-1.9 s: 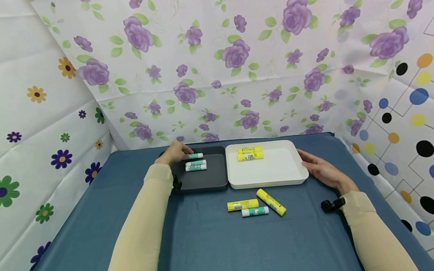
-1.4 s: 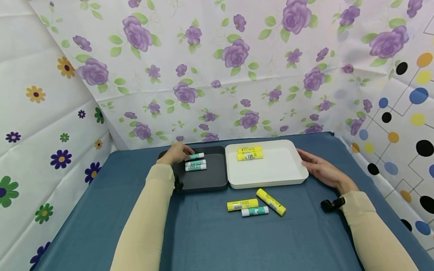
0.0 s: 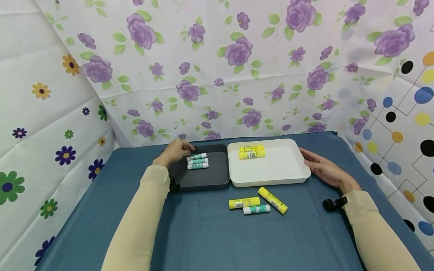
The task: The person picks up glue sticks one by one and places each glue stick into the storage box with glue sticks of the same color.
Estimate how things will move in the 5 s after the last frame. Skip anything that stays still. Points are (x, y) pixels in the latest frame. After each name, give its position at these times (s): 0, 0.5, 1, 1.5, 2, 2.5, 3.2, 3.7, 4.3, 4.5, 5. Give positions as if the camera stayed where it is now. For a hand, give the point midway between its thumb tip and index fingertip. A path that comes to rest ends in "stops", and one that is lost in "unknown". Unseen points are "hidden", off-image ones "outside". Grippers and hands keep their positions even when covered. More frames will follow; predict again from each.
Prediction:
left hand: (191, 150) (197, 147) (207, 151) (218, 167) (227, 179) (229, 184) (232, 191) (235, 198) stops

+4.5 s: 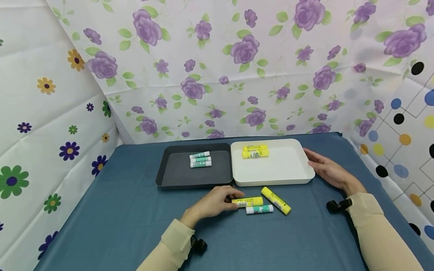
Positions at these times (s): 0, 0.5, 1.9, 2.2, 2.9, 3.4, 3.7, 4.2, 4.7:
yellow glue stick: (248, 202) (247, 202) (248, 197) (249, 193) (251, 174) (253, 160) (255, 153) (259, 148) (258, 149)
left hand: (239, 200) (239, 199) (238, 194) (240, 190) (242, 172) (244, 159) (246, 151) (251, 146) (252, 148)

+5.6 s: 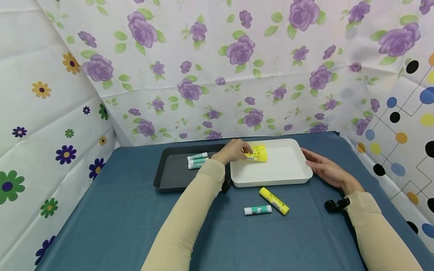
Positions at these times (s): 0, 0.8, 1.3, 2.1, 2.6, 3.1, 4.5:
left hand: (247, 156) (245, 158) (245, 159) (246, 153) (246, 146) (247, 147) (245, 187)

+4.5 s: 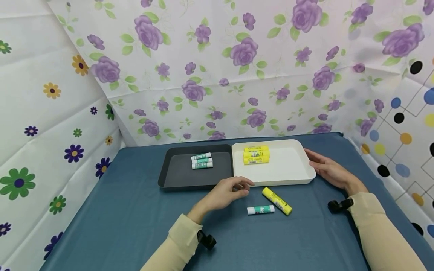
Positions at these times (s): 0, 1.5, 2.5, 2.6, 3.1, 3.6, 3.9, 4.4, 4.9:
green and white glue stick: (261, 210) (261, 210) (256, 202) (254, 200) (245, 190) (238, 182) (231, 176) (214, 159) (200, 155)
left hand: (248, 187) (254, 208) (250, 201) (248, 199) (240, 188) (232, 181) (226, 174) (209, 160) (195, 154)

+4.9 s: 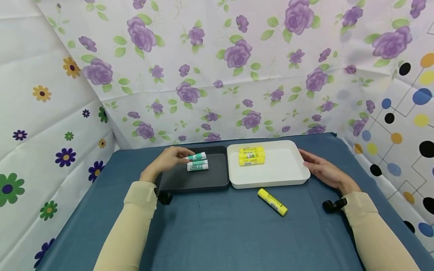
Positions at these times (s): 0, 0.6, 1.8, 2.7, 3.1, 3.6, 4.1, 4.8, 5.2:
green and white glue stick: (195, 157) (183, 156) (182, 158) stops
left hand: (191, 156) (178, 156) (178, 159) (182, 152) (197, 152) (219, 162) (229, 173) (242, 178) (255, 182)

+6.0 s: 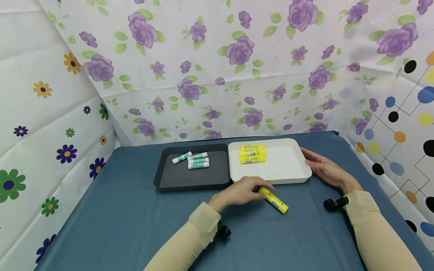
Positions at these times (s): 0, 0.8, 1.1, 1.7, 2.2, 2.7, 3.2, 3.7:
yellow glue stick: (273, 199) (275, 201) (274, 203) (274, 203) (274, 199) (272, 187) (270, 169) (266, 157)
left hand: (266, 191) (267, 199) (268, 200) (268, 201) (268, 197) (265, 186) (263, 169) (259, 157)

